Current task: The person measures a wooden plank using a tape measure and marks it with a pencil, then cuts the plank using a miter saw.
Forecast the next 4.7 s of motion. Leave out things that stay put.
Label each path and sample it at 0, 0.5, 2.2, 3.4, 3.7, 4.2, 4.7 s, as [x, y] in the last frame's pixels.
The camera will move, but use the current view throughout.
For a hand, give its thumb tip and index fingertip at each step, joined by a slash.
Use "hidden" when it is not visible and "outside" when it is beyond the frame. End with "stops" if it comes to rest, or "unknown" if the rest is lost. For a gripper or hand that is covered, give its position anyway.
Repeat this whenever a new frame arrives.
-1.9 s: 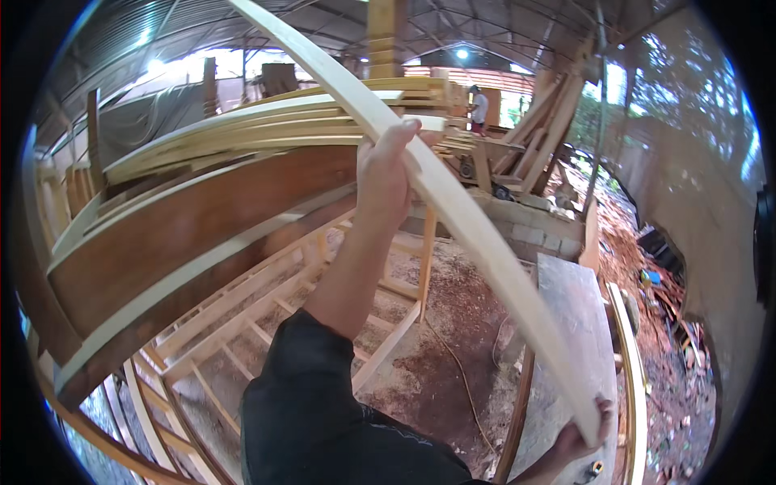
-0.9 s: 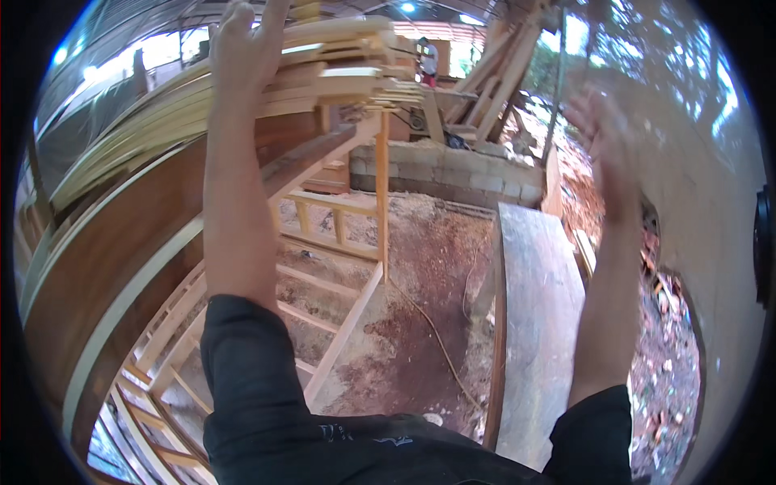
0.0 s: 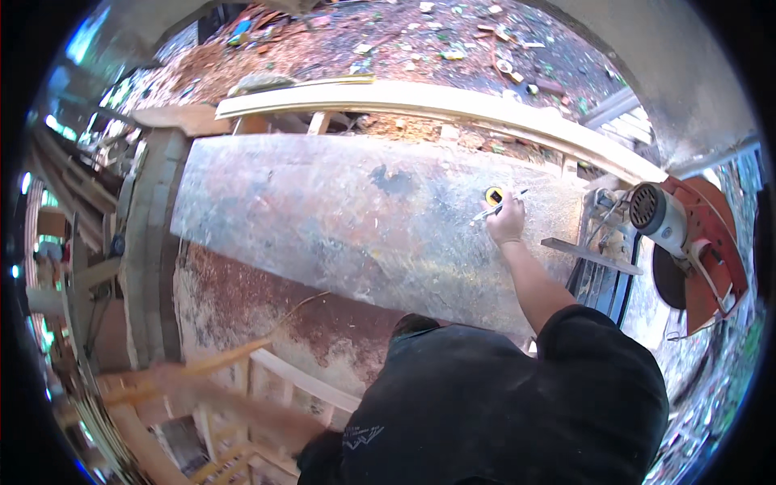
long pale wooden plank: [443, 101] [476, 105] [446, 90] [376, 342] [464, 343] [508, 353] [566, 410]
white marking pencil: [497, 209] [486, 223] hidden hidden hidden [563, 391] hidden
left hand: [193, 359]/[182, 361] [458, 125]/[452, 115] [240, 165]/[233, 158] [347, 317]/[361, 304] [374, 308]/[359, 307] [369, 322]/[370, 307] [445, 388]/[422, 365]
right hand: [486, 205]/[501, 190] [480, 217]/[497, 198] [562, 93]/[560, 80] [547, 386]/[552, 375] [530, 372]/[528, 356] [546, 381]/[553, 374] [676, 407]/[682, 390]

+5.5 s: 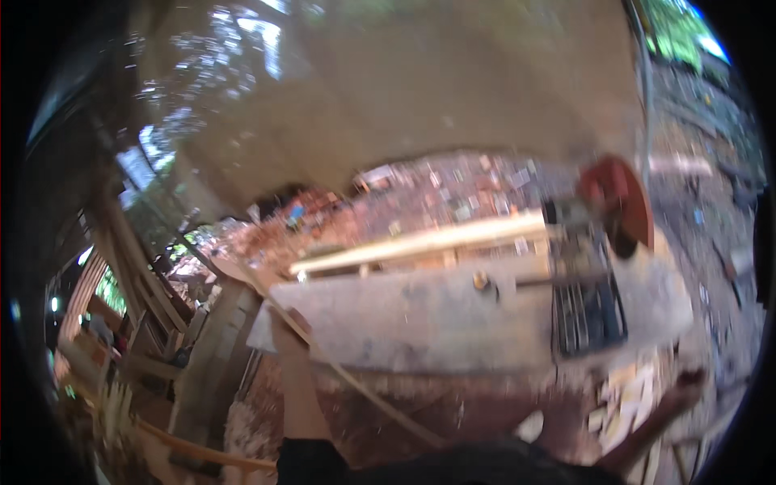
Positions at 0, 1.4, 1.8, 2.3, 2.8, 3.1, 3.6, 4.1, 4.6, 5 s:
long pale wooden plank: [358, 386] [467, 342] [460, 323] [449, 324] [455, 325] [447, 310] stops
white marking pencil: hidden hidden [551, 312] [550, 316] [551, 316] [537, 302] hidden hidden hidden [624, 219]
red miter saw: [606, 204] [606, 204] [606, 204] [606, 204] [606, 204] [606, 204] [602, 204] [599, 219] [603, 236] [603, 240]
left hand: [259, 310]/[288, 322] [344, 338]/[348, 338] [340, 329]/[345, 328] [334, 325]/[339, 326] [336, 327]/[342, 328] [350, 314]/[341, 316] [507, 316]/[501, 306] [512, 317]/[507, 310] [511, 317]/[508, 304] [512, 317]/[509, 304]
right hand: [698, 385]/[701, 367] [580, 333]/[573, 340] [551, 313]/[556, 318] [551, 315]/[556, 318] [552, 314]/[559, 322] [532, 297]/[539, 303] [594, 178]/[603, 182] [605, 211]/[612, 215] [612, 245]/[618, 249] [611, 251]/[618, 256]

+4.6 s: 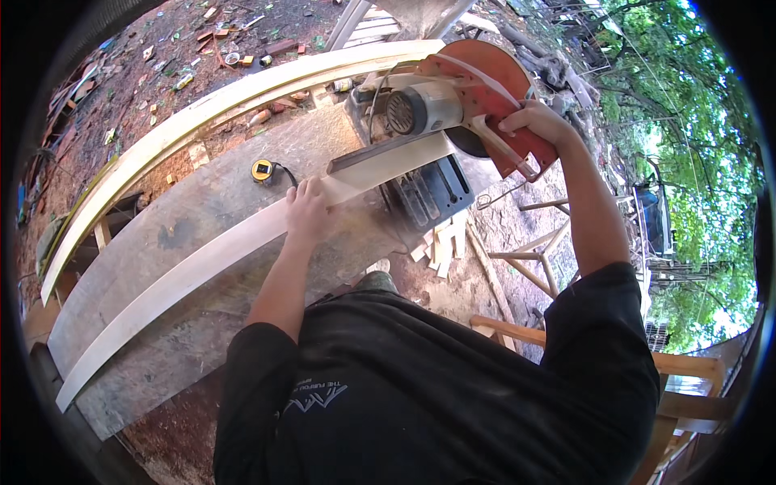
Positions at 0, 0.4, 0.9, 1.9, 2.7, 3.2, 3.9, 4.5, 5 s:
long pale wooden plank: [249, 235] [249, 233] [253, 226] [258, 260] [287, 331] [120, 357] [353, 145] [392, 324] [353, 272]
white marking pencil: hidden [523, 101] [510, 115] [548, 206] hidden hidden hidden hidden hidden
red miter saw: [473, 103] [469, 107] [465, 115] [476, 72] stops
left hand: [336, 207]/[324, 190] [335, 206]/[323, 189] [335, 205]/[315, 191] [253, 281]/[250, 281] [273, 375]/[260, 350] [222, 418]/[211, 405] [357, 337]/[358, 350] [367, 310]/[339, 329] [344, 263]/[321, 272]
right hand: [505, 125]/[510, 130] [501, 132]/[507, 138] [491, 144]/[493, 145] [546, 180]/[549, 185] [549, 228]/[548, 230] [555, 215]/[548, 215] [608, 216]/[600, 212] [540, 219]/[527, 213] [442, 238]/[429, 244]

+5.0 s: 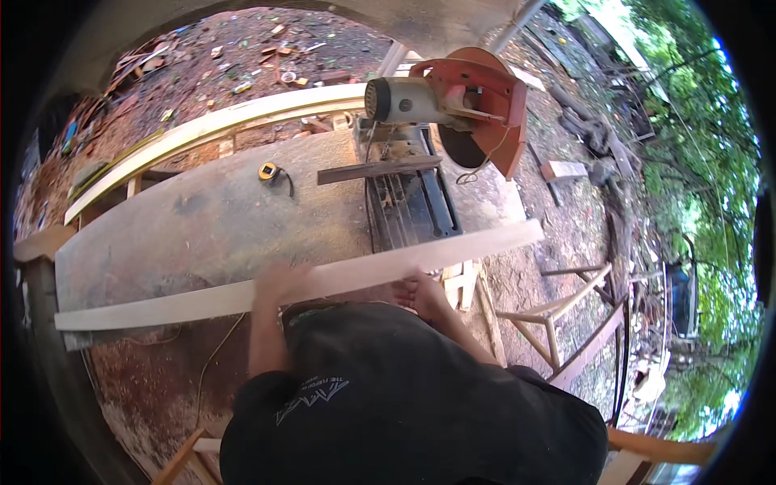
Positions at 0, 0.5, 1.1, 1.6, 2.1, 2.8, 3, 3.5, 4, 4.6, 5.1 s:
long pale wooden plank: [321, 280] [256, 263] stops
yellow tape measure: [268, 172] [268, 172] [334, 255] [291, 271] [299, 272] [334, 272] [359, 270] [328, 270] [220, 267] [199, 278] [273, 298]
white marking pencil: hidden hidden [359, 228] [306, 256] [318, 273] hidden hidden hidden hidden hidden hidden
left hand: [312, 268]/[294, 273] [243, 212]/[232, 212] [328, 265]/[326, 255] [286, 269]/[288, 282] [257, 290]/[255, 285] [225, 279]/[232, 285] [134, 309]/[140, 314] [152, 319]/[162, 317] [306, 375]/[303, 374] [263, 368]/[266, 373] [273, 363]/[277, 363]
right hand: [418, 270]/[407, 275] [400, 269]/[398, 270] [340, 226]/[327, 247] [296, 274]/[291, 264] [305, 284]/[299, 268] [331, 272]/[341, 273] [377, 267]/[383, 269] [317, 273]/[327, 277] [200, 279]/[200, 275] [178, 289]/[182, 288] [256, 312]/[261, 299]

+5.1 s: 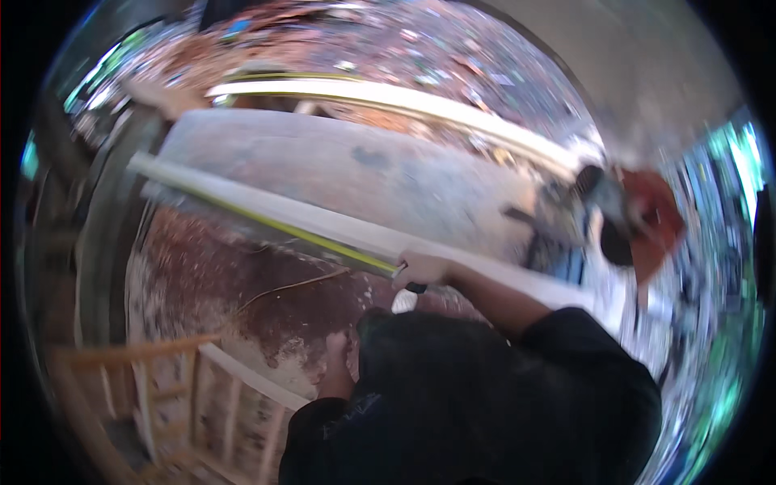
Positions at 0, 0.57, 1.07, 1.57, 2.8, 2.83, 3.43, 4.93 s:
yellow tape measure: [415, 283] [553, 335] [590, 309] [588, 311] [600, 314] stops
white marking pencil: hidden [550, 332] [592, 299] [589, 304] [554, 281] stops
left hand: [346, 331]/[347, 333] [419, 307]/[416, 315] [504, 256]/[491, 254] [496, 277]/[479, 274] [517, 285]/[497, 273] [516, 284]/[496, 272] [515, 284]/[496, 273] [513, 284]/[502, 276]
right hand: [396, 286]/[400, 276] [549, 340]/[552, 330] [587, 306]/[588, 301] [583, 311]/[587, 304] [538, 284]/[536, 284] stops

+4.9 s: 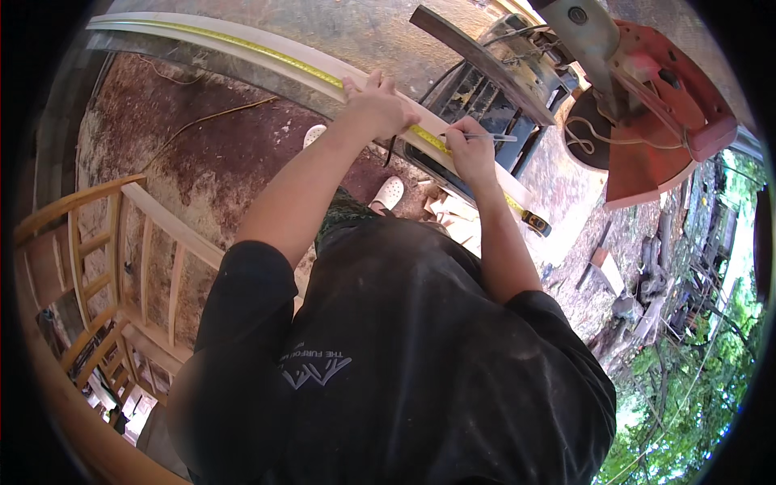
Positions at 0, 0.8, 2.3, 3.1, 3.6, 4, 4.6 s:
yellow tape measure: [536, 223] [538, 222] [526, 212] [524, 209] stops
white marking pencil: [478, 137] [520, 266] hidden [532, 211] [530, 206] stops
left hand: [411, 119]/[402, 109] [410, 118]/[391, 107] [314, 144]/[307, 149] [309, 142]/[314, 153] [346, 105]/[330, 101] [345, 108]/[329, 114] [348, 111]/[328, 92]
right hand: [451, 133]/[449, 137] [534, 222]/[537, 225] [521, 208]/[524, 207] stops

